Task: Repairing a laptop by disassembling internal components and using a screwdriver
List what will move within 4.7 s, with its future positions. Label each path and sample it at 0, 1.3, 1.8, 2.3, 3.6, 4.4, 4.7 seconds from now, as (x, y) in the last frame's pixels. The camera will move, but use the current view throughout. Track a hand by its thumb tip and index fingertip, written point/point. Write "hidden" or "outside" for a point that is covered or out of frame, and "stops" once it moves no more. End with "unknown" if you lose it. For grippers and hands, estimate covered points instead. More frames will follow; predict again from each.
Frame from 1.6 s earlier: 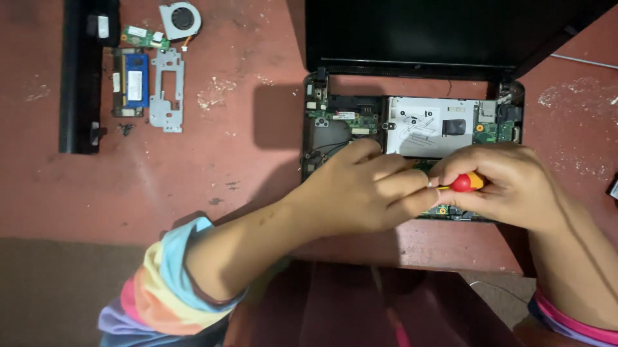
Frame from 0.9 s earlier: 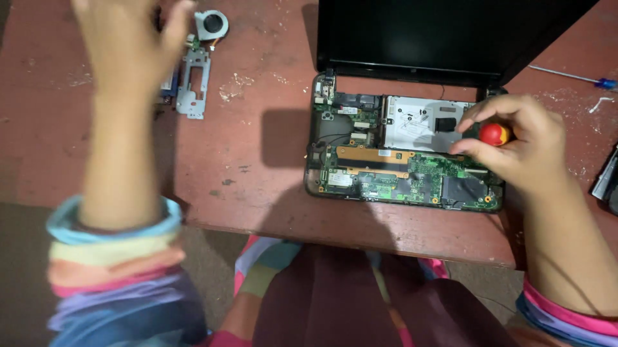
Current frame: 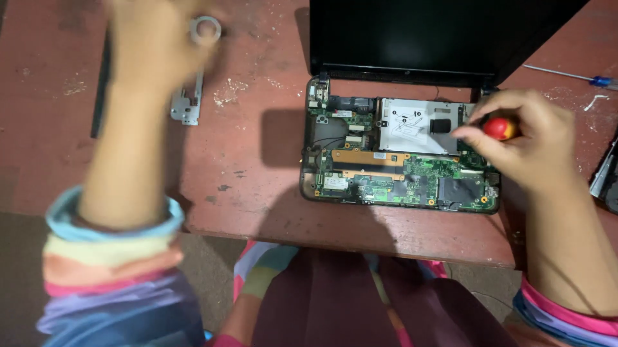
yellow screwdriver with red cap: (499, 128) hidden hidden (593, 97) (394, 140) stops
left hand: (204, 24)/(220, 16) (311, 118)/(313, 118) (306, 96)/(288, 104) (344, 136)/(344, 126) (340, 141)/(340, 130) stops

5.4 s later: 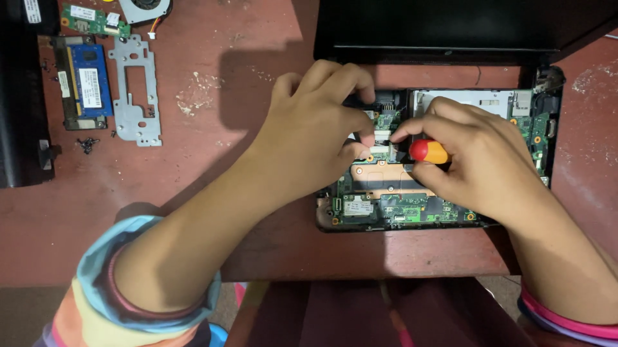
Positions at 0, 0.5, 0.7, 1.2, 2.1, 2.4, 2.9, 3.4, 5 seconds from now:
short flex cable with white connectors: (381, 142) (381, 142) (381, 142) (383, 143) (385, 143) (383, 142) (383, 141) hidden (156, 10)
left hand: (359, 148)/(364, 148) (365, 139)/(361, 142) (364, 138)/(360, 142) (364, 144)/(366, 133) (367, 144)/(367, 134) (360, 129)/(366, 134) (360, 115)/(372, 122) (368, 119)/(372, 132) (180, 8)/(157, 19)
right hand: (421, 160)/(400, 137) (414, 156)/(394, 152) (398, 149)/(398, 155) (401, 146)/(398, 145) (411, 150)/(409, 145) stops

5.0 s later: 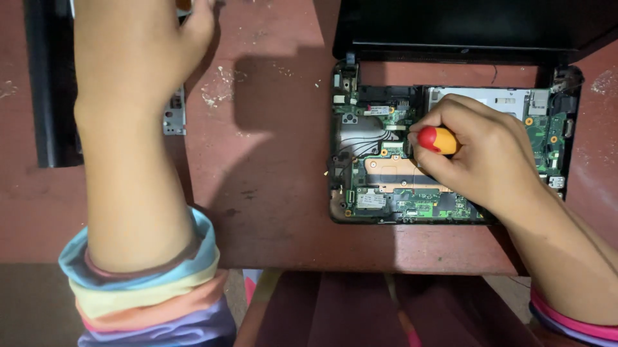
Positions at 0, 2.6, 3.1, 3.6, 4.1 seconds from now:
yellow screwdriver with red cap: (437, 141) (473, 151) (437, 145) (432, 149) (427, 146)
short flex cable with white connectors: (183, 5) (200, 37) stops
left hand: (206, 3)/(184, 13) (376, 183)/(387, 123) (377, 179)/(386, 117) (377, 179)/(386, 117) (376, 174)/(388, 114)
right hand: (428, 143)/(421, 140) (444, 154)/(448, 138) (413, 157)/(420, 136) (416, 155)/(421, 136) (418, 152)/(418, 135)

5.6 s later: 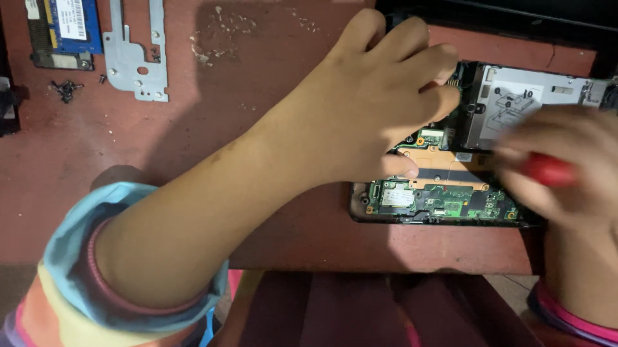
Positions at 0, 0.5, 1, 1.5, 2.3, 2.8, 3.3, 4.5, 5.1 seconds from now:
yellow screwdriver with red cap: (547, 171) (582, 149) outside stops
screwdriver with clear blue handle: hidden hidden outside outside (505, 196) (505, 188) (509, 188) hidden (501, 114)
left hand: (394, 138)/(439, 94) (398, 173)/(438, 133) (397, 173)/(440, 138) (394, 163)/(434, 129) (401, 168)/(431, 131) (402, 169)/(430, 135) (401, 169)/(431, 137) (396, 165)/(434, 100) (409, 171)/(426, 75)

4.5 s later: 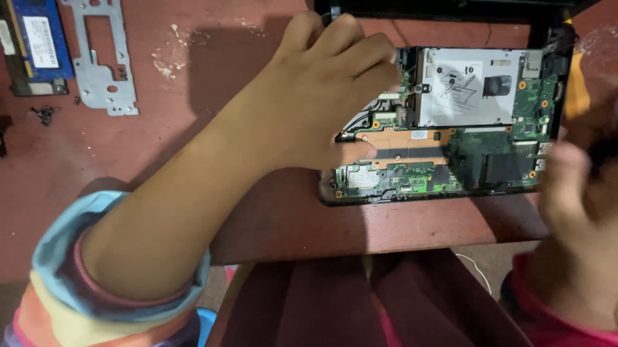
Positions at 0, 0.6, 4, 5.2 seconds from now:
yellow screwdriver with red cap: (576, 85) (576, 85) hidden (465, 4)
screwdriver with clear blue handle: hidden (442, 86) outside outside
left hand: (364, 149)/(385, 82) (377, 152)/(373, 60) (369, 108)/(355, 95) (348, 91)/(345, 61)
right hand: (537, 124)/(551, 96) (403, 136)/(463, 126) unknown

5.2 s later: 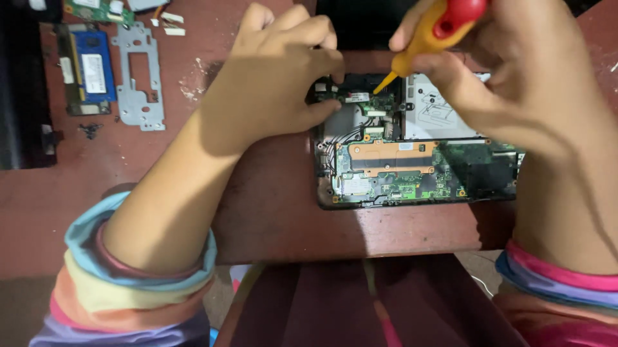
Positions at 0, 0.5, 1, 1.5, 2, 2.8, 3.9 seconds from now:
yellow screwdriver with red cap: (432, 34) (437, 35) (427, 49) (416, 64) (422, 51) (433, 32) (425, 33)
right hand: (397, 54)/(412, 26) outside/(436, 12) unknown

